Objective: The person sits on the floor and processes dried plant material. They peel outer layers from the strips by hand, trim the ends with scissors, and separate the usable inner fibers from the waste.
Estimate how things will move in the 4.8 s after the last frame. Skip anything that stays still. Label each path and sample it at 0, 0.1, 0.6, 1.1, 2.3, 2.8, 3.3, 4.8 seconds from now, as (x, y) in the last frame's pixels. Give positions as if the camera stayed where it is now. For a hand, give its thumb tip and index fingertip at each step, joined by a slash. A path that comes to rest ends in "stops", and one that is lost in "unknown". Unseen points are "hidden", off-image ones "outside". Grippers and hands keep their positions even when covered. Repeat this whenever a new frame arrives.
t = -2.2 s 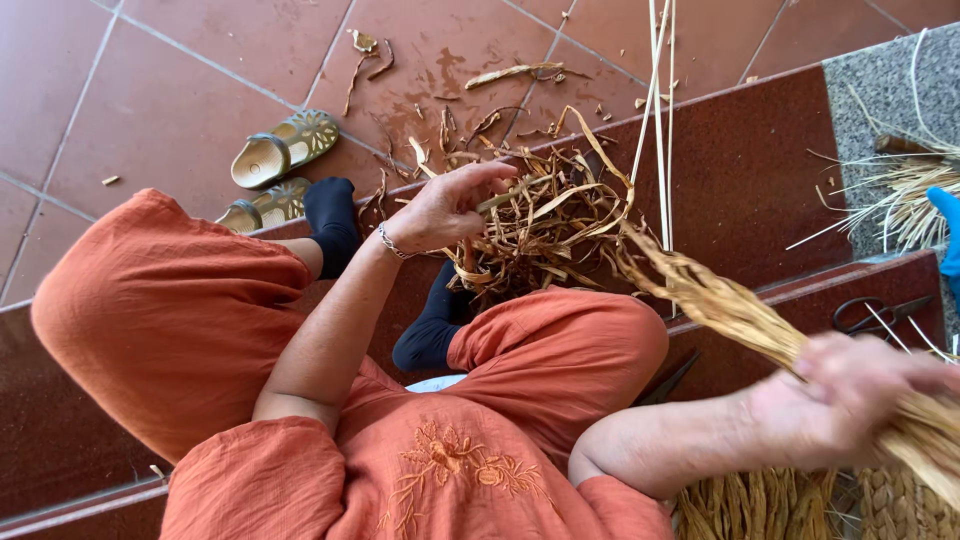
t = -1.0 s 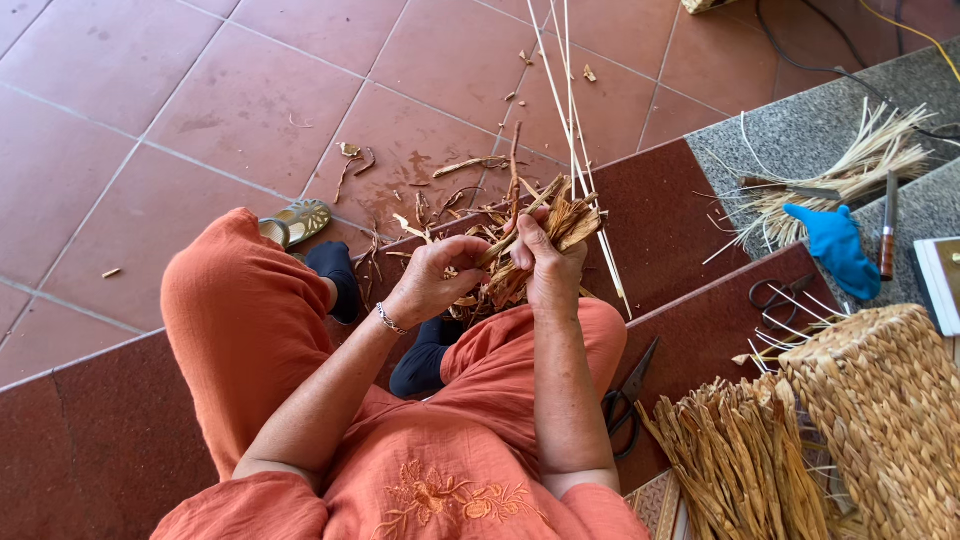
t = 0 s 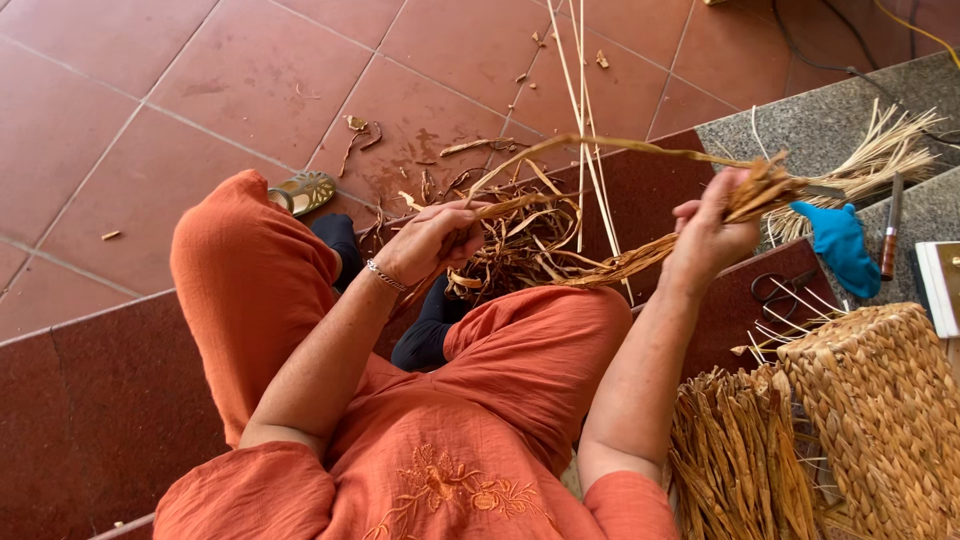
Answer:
bundle of dried plant strips: (682, 233) (668, 236) (506, 246) (527, 232) (546, 260) (561, 246) (555, 243) (522, 248)
large black scissors: (629, 372) (629, 372) (629, 372) (629, 372) (629, 372) (629, 372) (629, 372) (608, 404)
left hand: (470, 211)/(485, 227) (475, 221)/(493, 228) (494, 240)/(497, 252) (481, 224)/(487, 212) (468, 220)/(470, 203) (499, 263)/(502, 256) (518, 237)/(525, 225) (539, 265)/(539, 270)
right hand: (730, 172)/(724, 172) (691, 182)/(711, 169) (499, 242)/(488, 212) (507, 236)/(505, 233) (505, 247)/(512, 220) (549, 230)/(547, 227) (546, 231)/(539, 227) (579, 431)/(604, 427)

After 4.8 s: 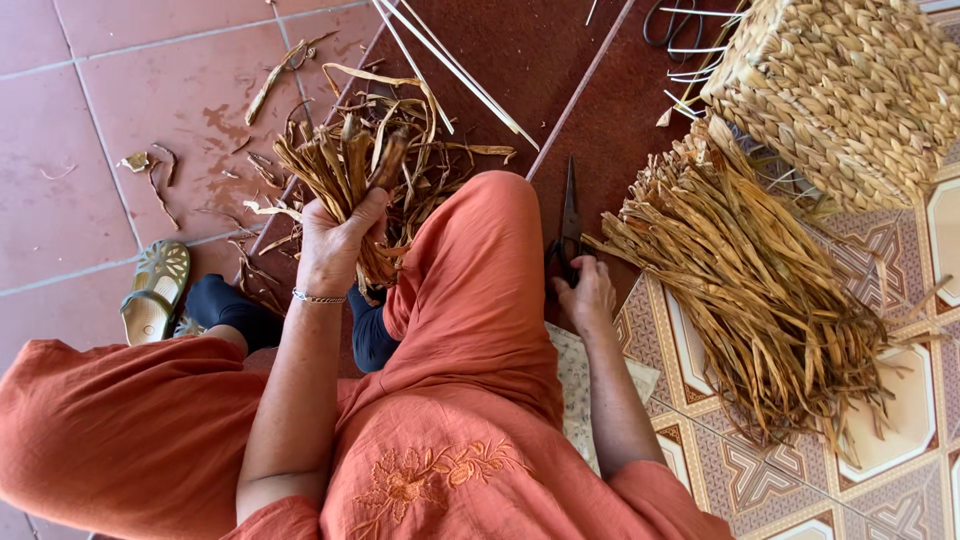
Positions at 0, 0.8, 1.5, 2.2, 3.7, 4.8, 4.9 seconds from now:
bundle of dried plant strips: (348, 187) (310, 166) (303, 158) (289, 164) (343, 154) (335, 164) (330, 163)
large black scissors: (569, 240) (422, 207) (331, 209) (252, 234) (217, 231) (219, 207) (354, 183)
left hand: (380, 191)/(386, 195) (351, 166)/(356, 161) (329, 162)/(333, 144) (333, 168)/(341, 184) (367, 166)/(364, 140) (369, 182)/(336, 136) (371, 187)/(334, 133)
right hand: (558, 282)/(576, 263) (503, 237)/(466, 203) (427, 219)/(415, 197) (419, 240)/(392, 206) (419, 225)/(401, 202) (456, 200)/(448, 179) (492, 183)/(502, 161)

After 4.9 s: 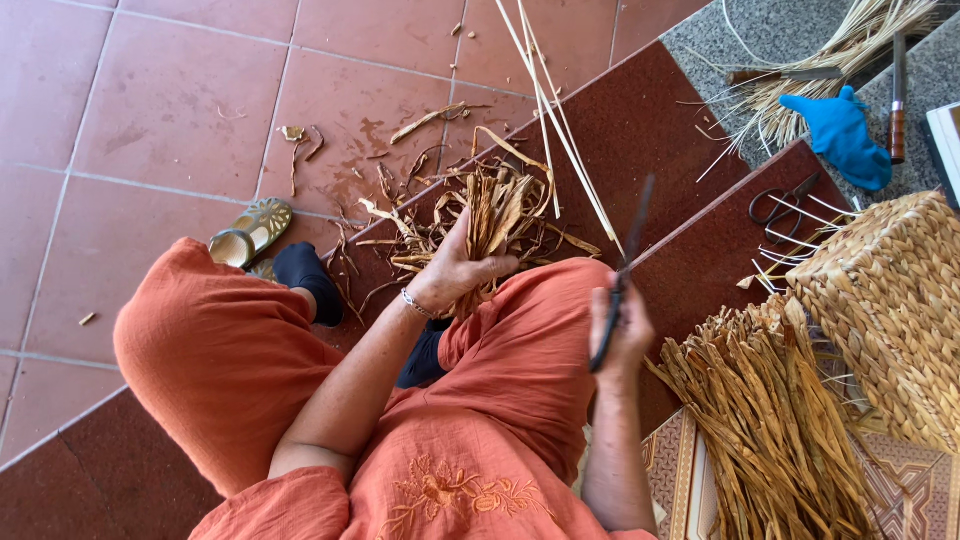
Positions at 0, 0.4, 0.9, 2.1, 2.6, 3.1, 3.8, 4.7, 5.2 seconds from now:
bundle of dried plant strips: (489, 225) (504, 229) (519, 224) (471, 153) (384, 140) (337, 145) (438, 220) (436, 229) (399, 212)
large black scissors: (619, 282) (628, 349) (598, 345) (598, 345) (598, 345) (598, 345) (598, 345) (598, 345) (623, 353)
left hand: (514, 258)/(501, 203) (520, 251)/(520, 247) (526, 274)/(508, 218) (497, 170)/(500, 178) (342, 41)/(344, 60) unknown
right hand: (598, 293)/(608, 278) (616, 371)/(649, 353) (612, 313)/(618, 304) (481, 275)/(508, 178) (428, 228)/(417, 209) (452, 216)/(441, 192) (481, 211)/(475, 203) (603, 221)/(617, 201) (598, 394)/(623, 383)

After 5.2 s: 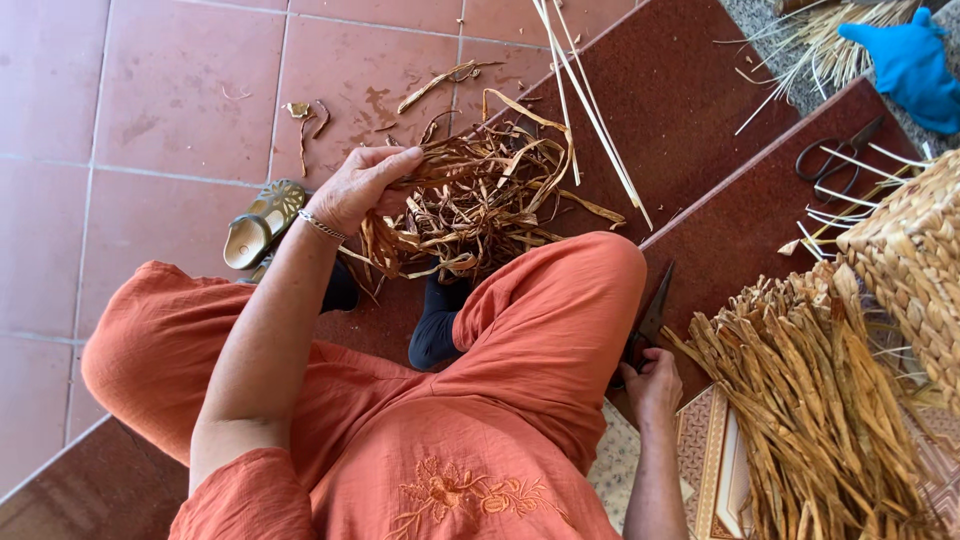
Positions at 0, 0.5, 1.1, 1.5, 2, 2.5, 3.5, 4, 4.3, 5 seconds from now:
bundle of dried plant strips: (393, 192) (366, 191) (379, 202) (370, 205) (363, 200) (336, 179) (313, 103) (395, 115) (523, 167) (880, 503)
large black scissors: (646, 330) (683, 315) (445, 238) (439, 228) (442, 212) (424, 166) (652, 347) (636, 373) stops
left hand: (415, 155)/(423, 174) (382, 141)/(391, 158) (391, 165)/(400, 175) (385, 171)/(399, 171) (388, 164)/(397, 168) (362, 121)/(372, 129) outside/(294, 50) outside/(396, 33) (548, 214)/(568, 187) (525, 282)/(548, 222)
right hand: (622, 368)/(649, 356) (671, 354)/(648, 316) (480, 252)/(420, 233) (479, 237)/(415, 234) (461, 223)/(419, 216) (424, 183)/(417, 189) (637, 359)/(672, 340) (633, 315)/(650, 300) (482, 255)/(526, 198) outside

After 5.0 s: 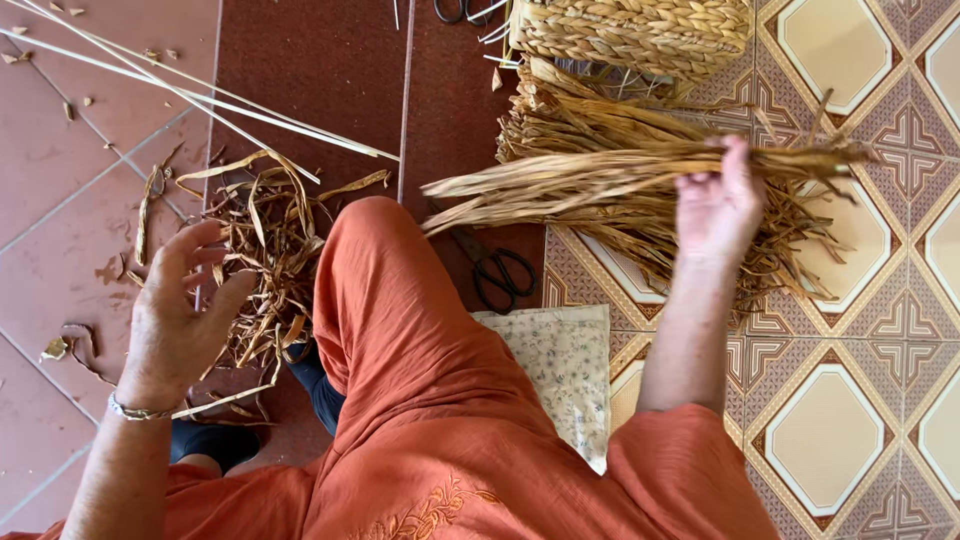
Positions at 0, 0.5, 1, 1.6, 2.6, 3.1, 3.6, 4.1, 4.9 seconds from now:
bundle of dried plant strips: (645, 168) (644, 224) hidden hidden hidden hidden hidden hidden hidden
thin pale dried strip: (228, 399) (228, 399) (228, 399) (188, 379) (225, 270) (222, 246) (496, 162) (647, 197) (620, 205)
left hand: (253, 280)/(213, 222) (237, 300)/(225, 268) (134, 322)/(129, 322) (261, 367)/(262, 358) (276, 323)/(258, 315) (239, 336)/(244, 340) (252, 329)/(254, 325) (264, 339)/(265, 336) (272, 341)/(273, 337)
right hand: (738, 147)/(721, 149) (726, 233)/(714, 240) (600, 195)/(606, 198) (263, 276)/(272, 278) (258, 237)/(265, 239) (278, 177)/(274, 187) (595, 123)/(568, 123) (728, 207)/(709, 205) (600, 214)/(599, 211)

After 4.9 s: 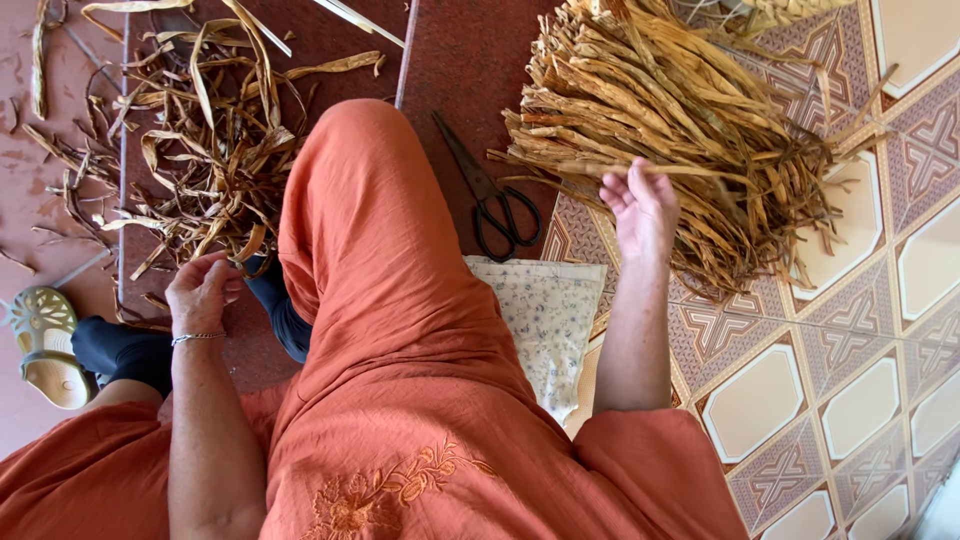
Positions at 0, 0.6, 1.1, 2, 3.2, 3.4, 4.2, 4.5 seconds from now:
long curved tan dried strip: (165, 6) (165, 6) (165, 6) (138, 68) (282, 155) (274, 146) (284, 148) (307, 47)
narrow tan dried strip: hidden hidden hidden hidden (74, 98) (132, 67) (215, 126) (247, 59)
left hand: (225, 251)/(225, 245) (209, 232)/(211, 231) (131, 244)/(130, 240) (136, 191)/(153, 193) (149, 155)/(131, 143) (202, 179)/(194, 167) (245, 187)/(238, 174) (256, 177)/(252, 180)
right hand: (632, 170)/(631, 166) (571, 103)/(569, 129) (255, 90)/(284, 110) (180, 184)/(188, 199) (164, 53)/(162, 60) (157, 38)/(153, 34) (155, 66)/(161, 65) outside

